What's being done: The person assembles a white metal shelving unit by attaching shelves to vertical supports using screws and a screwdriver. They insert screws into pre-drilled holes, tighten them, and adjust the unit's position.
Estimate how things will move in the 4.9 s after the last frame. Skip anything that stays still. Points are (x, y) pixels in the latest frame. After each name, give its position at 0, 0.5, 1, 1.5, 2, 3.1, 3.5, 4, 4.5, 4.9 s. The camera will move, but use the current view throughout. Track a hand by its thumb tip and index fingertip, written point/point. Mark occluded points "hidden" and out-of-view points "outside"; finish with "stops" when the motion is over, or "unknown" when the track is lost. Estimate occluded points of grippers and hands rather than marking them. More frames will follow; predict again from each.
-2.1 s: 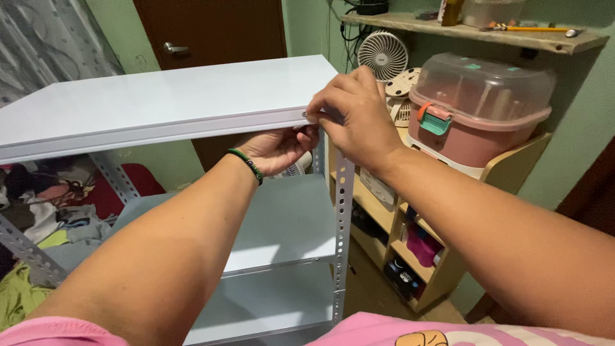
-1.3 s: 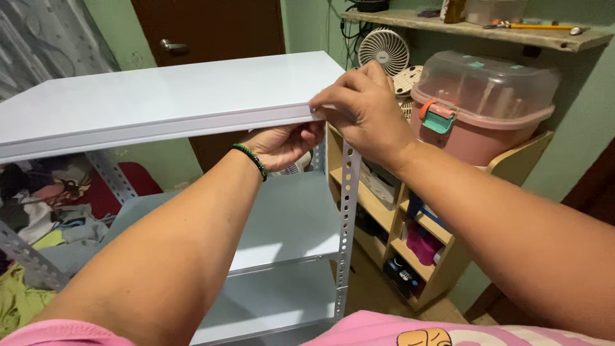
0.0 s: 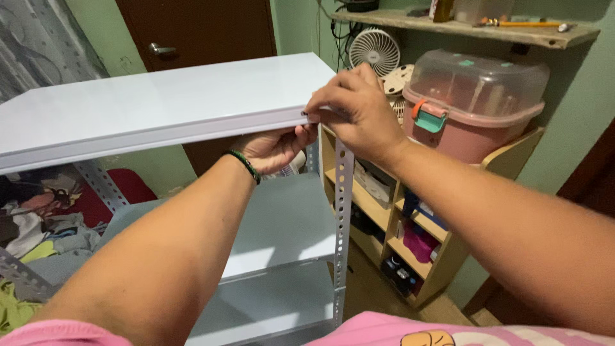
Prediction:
left hand: (300, 111)/(309, 114) (305, 110)/(311, 112) (308, 104)/(312, 111) (299, 106)/(308, 108) (309, 105)/(317, 109) (303, 108)/(314, 107) (300, 105)/(308, 106) (304, 110)/(312, 115) (303, 106)/(313, 105) (297, 99)/(307, 99)
right hand: (313, 118)/(312, 111) (321, 115)/(320, 108) (317, 115)/(316, 105) (318, 111)/(321, 100) (319, 108)/(323, 101) (319, 106)/(323, 97) (319, 126)/(326, 105) (314, 118)/(323, 107) (316, 116)/(326, 107) (316, 117)/(322, 110)

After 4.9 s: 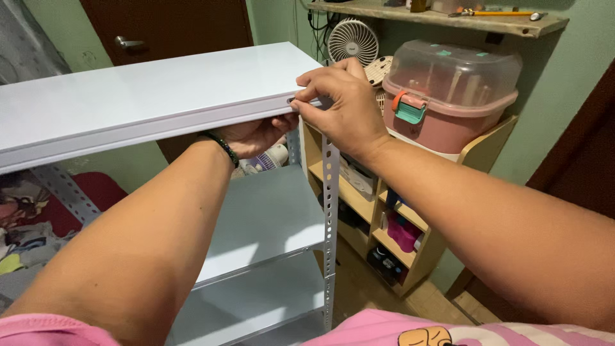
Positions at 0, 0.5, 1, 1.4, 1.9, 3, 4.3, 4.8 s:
left hand: (279, 91)/(289, 92) (284, 102)/(294, 106) (281, 97)/(293, 103) (282, 94)/(289, 98) (290, 101)/(297, 108) (286, 102)/(293, 101) (300, 105)/(304, 101) (301, 96)/(308, 101)
right hand: (298, 108)/(304, 102) (300, 109)/(305, 103) (300, 110)/(303, 104) (300, 108)/(305, 102) (298, 109)/(305, 104) (301, 106)/(309, 103) (306, 103)/(316, 100) (311, 110)/(315, 101)

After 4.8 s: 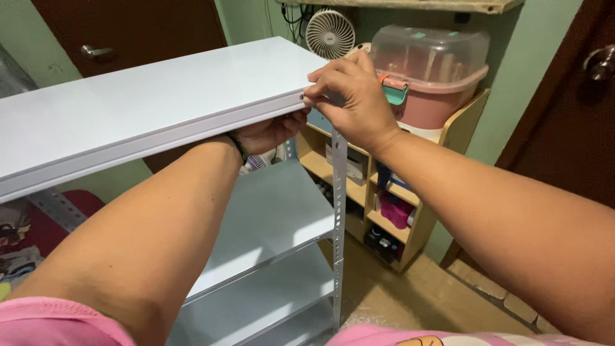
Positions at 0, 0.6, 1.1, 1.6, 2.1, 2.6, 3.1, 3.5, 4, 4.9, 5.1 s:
black and orange screwdriver: hidden hidden hidden hidden hidden hidden outside (528, 242) (408, 95) (395, 81) (398, 80)
small silver screw: (304, 96) (335, 56) stops
left hand: (295, 90)/(301, 94) (294, 107)/(302, 106) (399, 170)/(404, 175) outside unknown
right hand: (308, 104)/(312, 94) (317, 114)/(313, 86) (393, 174)/(387, 151) outside unknown

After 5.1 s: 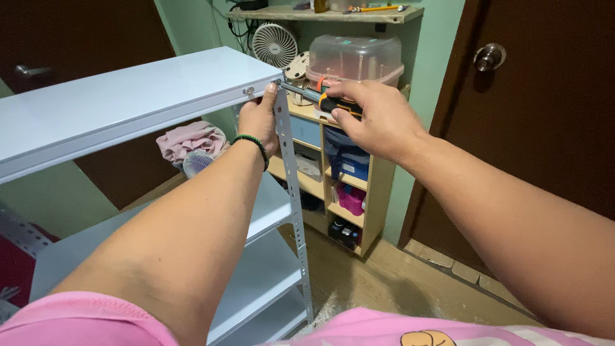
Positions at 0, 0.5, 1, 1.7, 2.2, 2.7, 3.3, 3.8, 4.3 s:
black and orange screwdriver: (325, 101) (326, 97) (323, 100) (318, 99) (308, 102) (304, 102) (304, 105) (303, 102) (305, 111)
left hand: (272, 85)/(276, 87) (277, 85)/(282, 87) (270, 82)/(278, 83) (268, 83)/(276, 84) (261, 85)/(264, 83) (260, 82)/(260, 78) (254, 85)/(256, 81) (256, 84)/(256, 81) (257, 88)/(263, 87)
right hand: (336, 117)/(331, 93) (333, 106)/(335, 84) (326, 97)/(324, 101) (327, 103)/(331, 85) (317, 97)/(320, 100) (307, 106)/(312, 97) (310, 94)/(312, 99) (309, 97)/(312, 103) (304, 119)/(310, 112)

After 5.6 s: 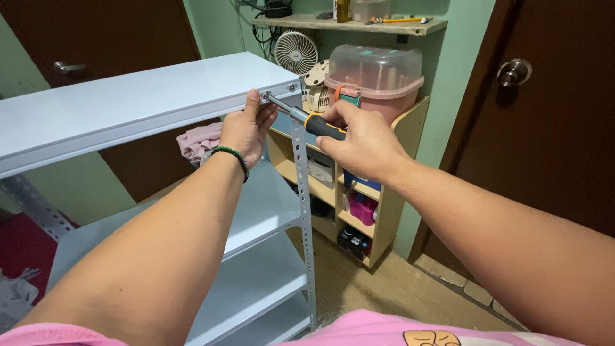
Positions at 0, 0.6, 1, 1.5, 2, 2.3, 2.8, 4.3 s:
left hand: (253, 91)/(265, 97) (251, 97)/(262, 102) (251, 98)/(261, 101) (253, 98)/(263, 103) (247, 95)/(255, 97) (243, 83)/(254, 95) (255, 90)/(255, 97) (257, 98)/(258, 104)
right hand: (321, 143)/(327, 122) (308, 133)/(315, 136) (328, 138)/(327, 118) (320, 141)/(325, 133) (316, 137)/(324, 124) (322, 137)/(326, 112) (328, 125)/(326, 129) (325, 125)/(325, 134)

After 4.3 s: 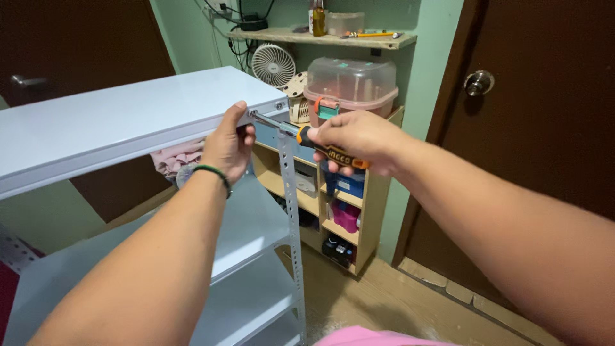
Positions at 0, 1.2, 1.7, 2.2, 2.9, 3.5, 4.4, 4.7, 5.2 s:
black and orange screwdriver: (307, 136) (325, 160) (329, 158) (329, 160) (328, 154) (331, 145) (222, 94) stops
small silver screw: (253, 113) (272, 130) (278, 121) (277, 119) (271, 122) (268, 119) (268, 112) (276, 116) (281, 119)
left hand: (242, 106)/(243, 113) (258, 115)/(259, 116) (266, 105)/(267, 114) (241, 97)/(260, 108) (250, 109)/(259, 122) (250, 108)/(254, 110) (256, 116)/(266, 119) (266, 117)/(271, 118) (269, 120)/(276, 121)
right hand: (313, 134)/(313, 143) (337, 172)/(344, 145) (342, 166)/(350, 147) (341, 151)/(346, 161) (343, 166)/(347, 139) (348, 161)/(349, 135) (249, 77)/(248, 53) (277, 116)/(279, 101) (278, 123)/(284, 116)

